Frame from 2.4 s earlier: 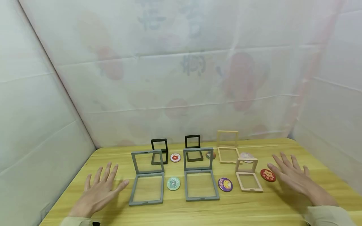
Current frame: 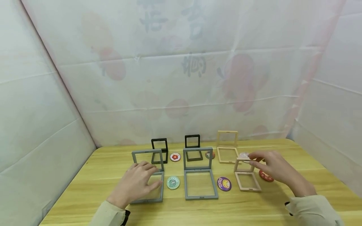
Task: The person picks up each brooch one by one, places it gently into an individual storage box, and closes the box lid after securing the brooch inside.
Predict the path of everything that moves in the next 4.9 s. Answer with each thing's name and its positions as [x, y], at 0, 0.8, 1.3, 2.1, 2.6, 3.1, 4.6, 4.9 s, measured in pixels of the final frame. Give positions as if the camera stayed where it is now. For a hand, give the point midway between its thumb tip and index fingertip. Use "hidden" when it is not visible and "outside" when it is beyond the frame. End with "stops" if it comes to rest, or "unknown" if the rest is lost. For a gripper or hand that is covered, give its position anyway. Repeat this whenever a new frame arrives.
left hand: [162, 179] [173, 180] [178, 181] [184, 183] [186, 184] [187, 185] [190, 193] [190, 195]
right hand: [253, 163] [240, 169] [236, 170] [231, 174] [229, 175] [226, 180] [225, 189] [225, 189]

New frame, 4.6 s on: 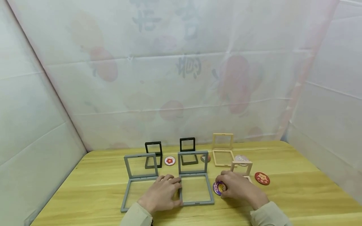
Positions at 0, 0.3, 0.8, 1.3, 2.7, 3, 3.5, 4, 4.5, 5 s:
purple round brooch with yellow cartoon: [220, 188] [220, 188] [219, 188] [219, 186] [211, 181] [208, 181] [204, 182] [201, 182] [198, 184] [196, 185]
right hand: [221, 194] [221, 194] [221, 192] [220, 190] [213, 186] [210, 186] [207, 188] [203, 188] [199, 190] [199, 191]

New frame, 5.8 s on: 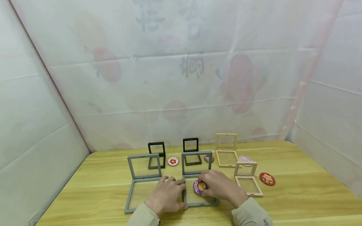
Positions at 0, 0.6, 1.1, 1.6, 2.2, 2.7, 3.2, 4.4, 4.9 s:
right hand: [203, 192] [203, 193] [202, 193] [203, 191] [210, 175] [216, 162] [215, 157] [210, 155] [211, 161]

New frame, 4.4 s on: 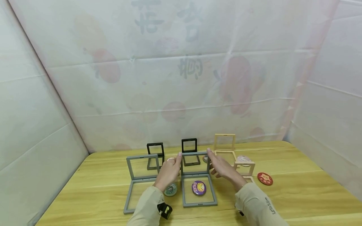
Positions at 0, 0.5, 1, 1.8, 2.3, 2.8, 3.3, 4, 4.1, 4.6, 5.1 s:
large gray hinged display box: [197, 183] [198, 183] [198, 184] [198, 187] stops
right hand: [209, 156] [209, 161] [210, 166] [212, 170] [212, 171] [212, 172] [211, 175] [211, 180] [211, 181] [211, 183] [212, 186]

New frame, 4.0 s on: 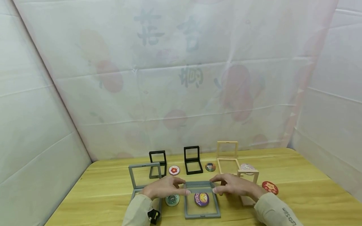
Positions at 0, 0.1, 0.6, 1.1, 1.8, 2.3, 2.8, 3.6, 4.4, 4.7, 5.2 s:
left hand: [191, 190] [190, 192] [190, 195] [191, 198] [191, 204] [192, 206] [192, 208] [192, 205] [198, 204] [200, 199] [203, 199]
right hand: [214, 188] [214, 189] [214, 191] [215, 194] [216, 200] [215, 203] [216, 204] [216, 202] [216, 197] [217, 196] [222, 192]

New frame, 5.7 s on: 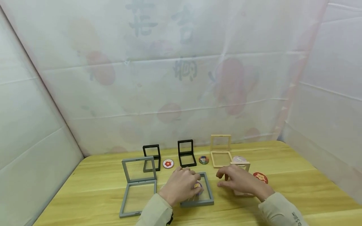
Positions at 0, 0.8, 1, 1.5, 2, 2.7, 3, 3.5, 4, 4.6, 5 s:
left hand: [203, 188] [215, 189] [217, 190] [221, 192] [223, 193] [232, 202] [234, 200] [237, 201] [236, 198] stops
right hand: [220, 184] [227, 184] [228, 184] [233, 184] [240, 185] [244, 185] [246, 185] [248, 186] [251, 183] [255, 178] [262, 176]

